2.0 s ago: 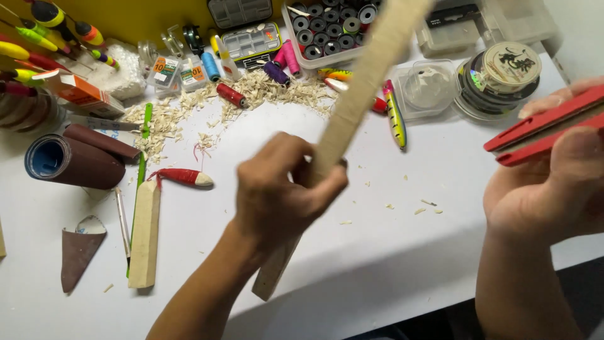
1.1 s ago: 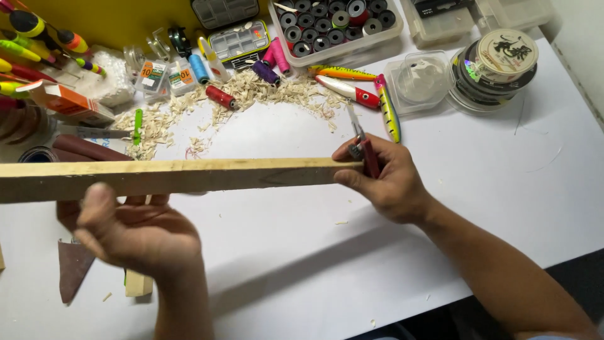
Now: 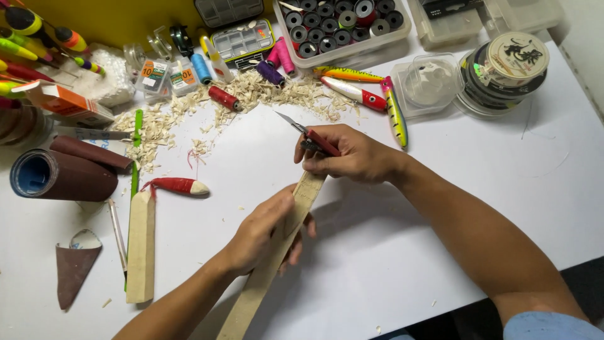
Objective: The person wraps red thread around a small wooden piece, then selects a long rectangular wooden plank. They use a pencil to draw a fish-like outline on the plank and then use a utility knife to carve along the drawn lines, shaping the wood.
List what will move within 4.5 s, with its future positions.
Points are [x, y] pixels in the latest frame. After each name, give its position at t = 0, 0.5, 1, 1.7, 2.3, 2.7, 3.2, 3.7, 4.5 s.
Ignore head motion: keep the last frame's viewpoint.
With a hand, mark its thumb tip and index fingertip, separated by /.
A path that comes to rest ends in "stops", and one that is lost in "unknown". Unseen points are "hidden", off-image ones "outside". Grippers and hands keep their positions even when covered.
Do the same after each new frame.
long wooden plank: [255, 288] [259, 258] [270, 254] [268, 257] [268, 254] [266, 258] [269, 262] stops
red utility knife: [319, 142] [320, 117] [306, 158] [300, 162] [301, 156] [306, 158] stops
left hand: [286, 193]/[319, 184] [292, 166]/[304, 152] [277, 165]/[279, 138] [284, 160]/[295, 167] [280, 155]/[291, 173] [286, 158]/[295, 181] [293, 168]/[296, 182] [286, 157]/[294, 179] [287, 161]/[292, 182]
right hand: [303, 164]/[296, 164] [306, 123]/[302, 127] [298, 158]/[295, 135] [295, 165]/[292, 135] [293, 158]/[293, 128] [295, 162]/[286, 121] [299, 164]/[286, 128] stops

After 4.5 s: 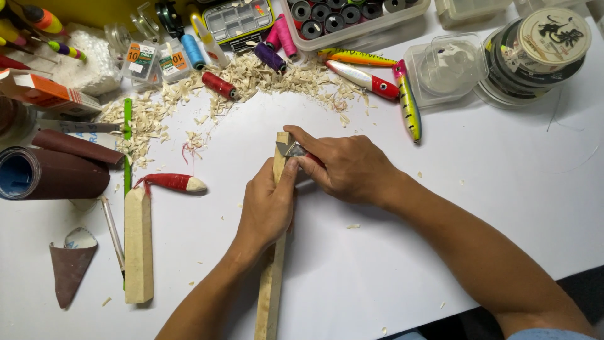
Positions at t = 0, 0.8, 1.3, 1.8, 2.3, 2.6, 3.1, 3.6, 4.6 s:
left hand: [288, 158]/[294, 179] [292, 161]/[297, 180] [288, 158]/[295, 179] [286, 157]/[295, 177] [289, 157]/[298, 179] [288, 157]/[296, 179] [287, 157]/[296, 180] [284, 161]/[292, 143] [289, 165]/[294, 167]

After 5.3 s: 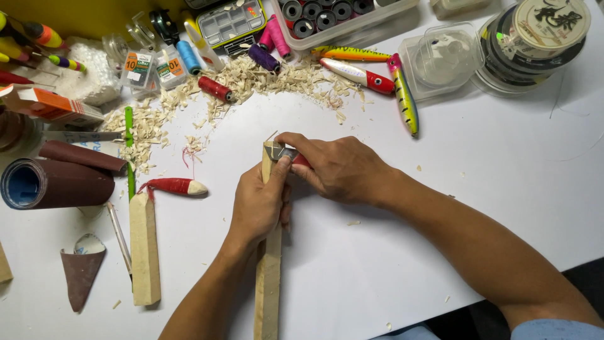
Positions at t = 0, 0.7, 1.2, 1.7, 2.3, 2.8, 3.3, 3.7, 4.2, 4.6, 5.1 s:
long wooden plank: [269, 274] [265, 271] [261, 273] [251, 275] stops
red utility knife: [300, 160] [322, 133] [315, 163] [317, 167] [316, 170] [306, 174] [305, 179] [304, 176] [311, 173] stops
left hand: [286, 153]/[290, 191] [278, 162]/[263, 135] [275, 158]/[252, 128] [278, 163]/[268, 123] [293, 169]/[291, 147] [293, 162]/[272, 156] [292, 162]/[278, 179] [297, 162]/[279, 172] [294, 164]/[289, 150] [296, 165]/[294, 152] [297, 165]/[298, 160]
right hand: [293, 164]/[279, 133] [308, 145]/[309, 132] [304, 147]/[287, 138] [307, 149]/[286, 146] [303, 152]/[282, 150] [295, 157]/[278, 148] [293, 162]/[274, 150] [292, 154]/[273, 145] [299, 150]/[281, 146] [299, 155]/[281, 152] [298, 159]/[279, 153]

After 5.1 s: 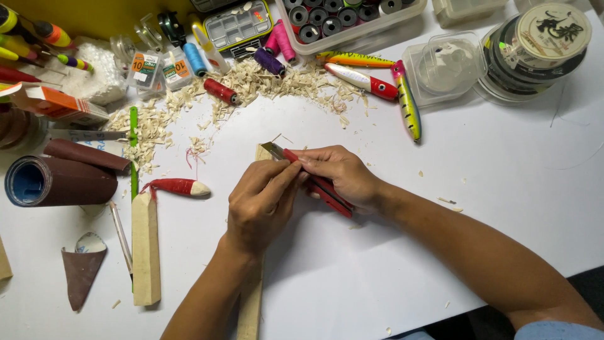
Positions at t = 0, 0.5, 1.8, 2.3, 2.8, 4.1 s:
long wooden plank: [253, 278] [253, 278] [253, 278] [253, 278] [260, 205] [268, 262]
red utility knife: [312, 180] [316, 181] [320, 183] [317, 184] [321, 175] [292, 164]
left hand: [301, 169]/[302, 164] [303, 169]/[308, 169] [304, 172]/[308, 164] [299, 177]/[298, 170] [290, 193]/[256, 171] [283, 177]/[256, 132]
right hand: [301, 163]/[283, 157] [303, 160]/[284, 158] [305, 164]/[286, 164] [301, 164]/[284, 164] [310, 155]/[300, 165] [284, 173]/[273, 140]

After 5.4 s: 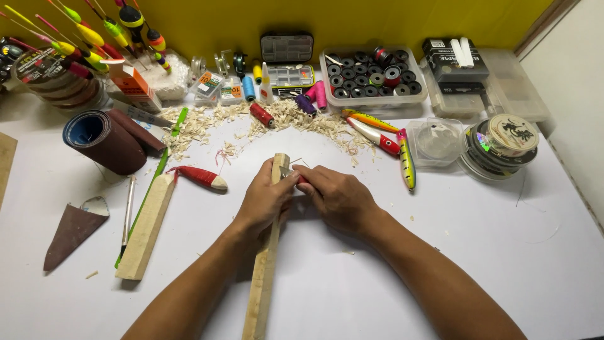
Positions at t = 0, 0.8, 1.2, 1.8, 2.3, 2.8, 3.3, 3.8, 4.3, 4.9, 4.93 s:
left hand: [297, 171]/[293, 161] [298, 175]/[295, 160] [299, 174]/[293, 160] [299, 169]/[292, 167] [296, 180]/[285, 150] [298, 178]/[293, 155] [299, 179]/[292, 162] [300, 175]/[290, 168] [297, 174]/[286, 168] [292, 182]/[289, 161] [292, 181]/[289, 161]
right hand: [299, 183]/[296, 170] [299, 184]/[297, 175] [298, 180]/[299, 174] [301, 176]/[300, 163] [299, 184]/[296, 171] [298, 184]/[299, 178] [296, 186]/[303, 185] [295, 184]/[304, 183] [300, 178]/[299, 167] [300, 186]/[296, 173] [300, 186]/[296, 174]

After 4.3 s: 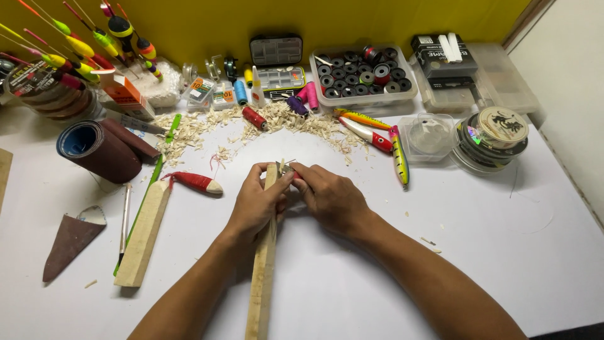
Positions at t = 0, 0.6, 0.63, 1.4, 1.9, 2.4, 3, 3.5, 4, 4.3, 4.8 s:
long wooden plank: [262, 270] [263, 268] [264, 268] [263, 269] [262, 268] [275, 261] [288, 262] [289, 259] stops
left hand: [292, 175]/[282, 169] [287, 182]/[284, 162] [287, 182]/[284, 162] [288, 181]/[284, 167] [289, 178]/[285, 166] [292, 165]/[285, 156] [297, 175]/[288, 157] stops
right hand: [294, 178]/[294, 168] [294, 186]/[291, 173] [294, 186]/[291, 174] [290, 188]/[292, 175] [290, 186]/[292, 172] [295, 176]/[295, 165] [300, 176]/[297, 164] [302, 175]/[297, 162] [300, 174]/[299, 163] [300, 174]/[299, 164] [305, 172]/[298, 163]

